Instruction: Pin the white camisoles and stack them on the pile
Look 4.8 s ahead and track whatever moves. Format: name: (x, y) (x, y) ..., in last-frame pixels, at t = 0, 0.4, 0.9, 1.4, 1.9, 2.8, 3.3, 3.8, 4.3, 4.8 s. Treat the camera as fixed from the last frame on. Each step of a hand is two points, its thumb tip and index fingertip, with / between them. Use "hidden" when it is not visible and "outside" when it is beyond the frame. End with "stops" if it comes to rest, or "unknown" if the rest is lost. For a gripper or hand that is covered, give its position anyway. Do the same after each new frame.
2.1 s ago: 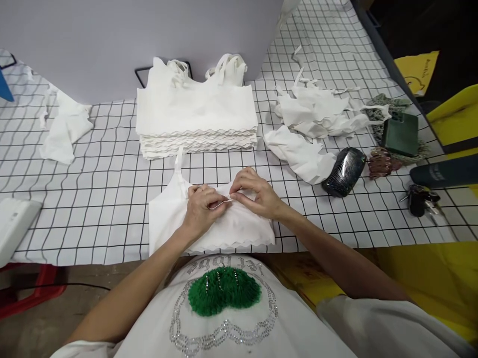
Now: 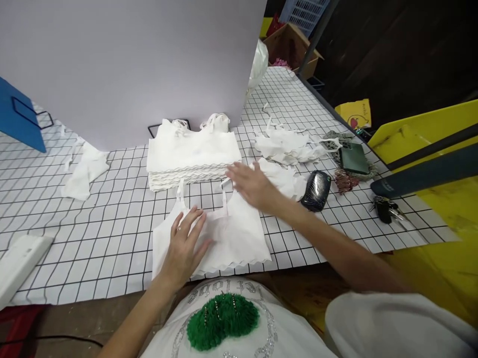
white camisole: (214, 240) (209, 249) stops
white camisole: (284, 181) (284, 181) (286, 145) (210, 139) (184, 117) (200, 98) (159, 141) (157, 162) (74, 181) (138, 134)
left hand: (209, 234)/(212, 211) (169, 248)/(161, 223) (205, 206)/(208, 192) (129, 63)/(159, 105) (78, 82)/(98, 84) (126, 63)/(176, 119) unknown
right hand: (231, 187)/(219, 178) (265, 228)/(262, 206) (309, 100)/(299, 117) unknown

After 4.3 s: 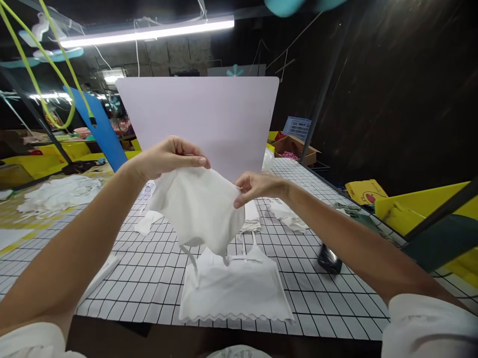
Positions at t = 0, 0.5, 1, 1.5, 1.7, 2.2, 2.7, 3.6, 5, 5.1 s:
white camisole: (200, 207) (220, 194) (226, 175) (230, 260) (231, 278) (232, 279) (234, 286) (233, 280) (231, 290) (232, 288)
left hand: (208, 167)/(205, 164) (176, 162)/(168, 166) (181, 163)/(175, 159) (183, 272)/(191, 268) (181, 290)/(196, 287) (199, 303)/(212, 280) (210, 234)/(205, 237) (206, 240)/(204, 235) (210, 242)/(216, 246) (212, 244)/(217, 252)
right hand: (235, 208)/(227, 204) (274, 187)/(272, 188) (270, 174)/(273, 164) (276, 268)/(275, 271) (286, 278)/(278, 282) (272, 310)/(261, 274) (225, 234)/(222, 234) (211, 217)/(215, 218) (208, 266)/(214, 274) (210, 248)/(214, 258)

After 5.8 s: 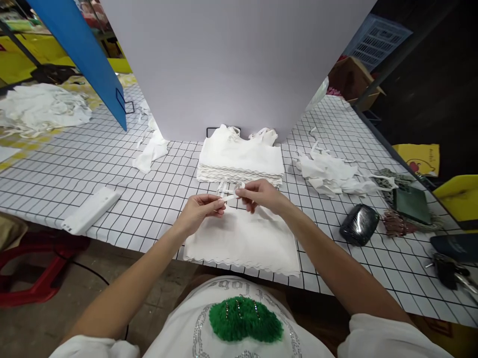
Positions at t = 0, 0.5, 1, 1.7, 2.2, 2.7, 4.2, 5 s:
left hand: (227, 201)/(224, 201) (224, 206)/(221, 206) (221, 219)/(218, 219) (222, 219)/(219, 221) (222, 222)/(218, 221) (218, 218)/(215, 212) (279, 218)/(282, 222) (276, 218)/(282, 226)
right hand: (231, 190)/(238, 197) (224, 199)/(226, 202) (222, 209)/(223, 214) (221, 211)/(223, 218) (214, 189)/(226, 191) (223, 169)/(219, 168) (286, 223)/(282, 223) (290, 210)/(289, 215)

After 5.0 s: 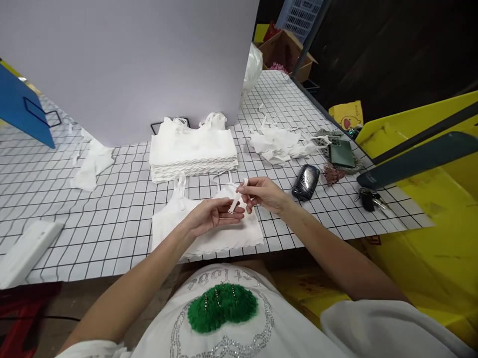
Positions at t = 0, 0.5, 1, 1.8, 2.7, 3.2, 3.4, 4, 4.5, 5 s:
left hand: (231, 199)/(237, 205) (235, 190)/(231, 194) (223, 210)/(219, 208) (223, 208)/(223, 210) (222, 208)/(223, 209) (222, 207)/(223, 210) (223, 207)/(222, 210) (225, 209)/(223, 211) (223, 211)/(221, 208) (199, 247)/(196, 217)
right hand: (236, 189)/(240, 193) (228, 195)/(223, 192) (231, 197)/(229, 199) (223, 201)/(224, 206) (223, 201)/(223, 205) (223, 202)/(223, 206) (223, 201)/(223, 206) (227, 202)/(230, 206) (220, 157)/(229, 165) (241, 238)/(239, 208)

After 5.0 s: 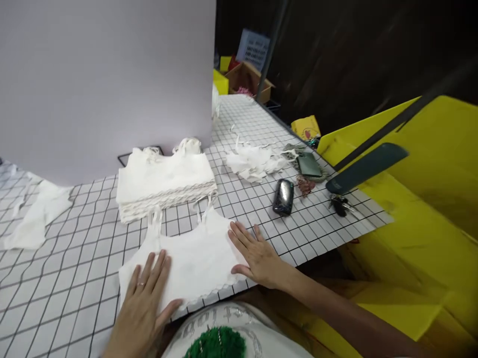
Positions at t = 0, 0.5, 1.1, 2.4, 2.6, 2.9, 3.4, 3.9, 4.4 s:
white camisole: (252, 160) (248, 161) hidden (97, 206) (107, 222) (48, 215) (58, 225) (119, 268) (106, 193)
left hand: (182, 294)/(175, 258) (164, 264)/(166, 239) (183, 179)/(178, 129) outside/(21, 132) outside (7, 140)/(19, 154) outside (98, 162)/(102, 186) outside
right hand: (229, 272)/(223, 236) (253, 146)/(254, 153) unknown

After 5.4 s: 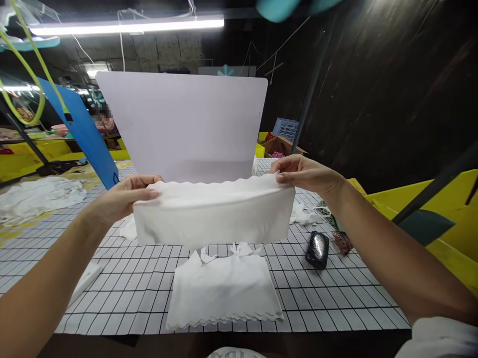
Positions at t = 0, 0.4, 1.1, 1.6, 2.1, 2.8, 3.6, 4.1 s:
white camisole: (215, 213) (213, 188) (217, 167) (223, 246) (222, 283) (226, 289) stops
left hand: (162, 191)/(157, 193) (155, 178)/(154, 182) (175, 158)/(173, 158) (177, 257)/(182, 255) (171, 301)/(182, 294) (197, 223)/(196, 223) (196, 226)/(194, 226) (192, 212)/(191, 211)
right hand: (275, 179)/(275, 181) (267, 175)/(268, 177) (259, 159)/(260, 157) (266, 245)/(263, 247) (276, 287)/(268, 291) (222, 218)/(218, 222) (206, 225)/(203, 221) (232, 197)/(231, 200)

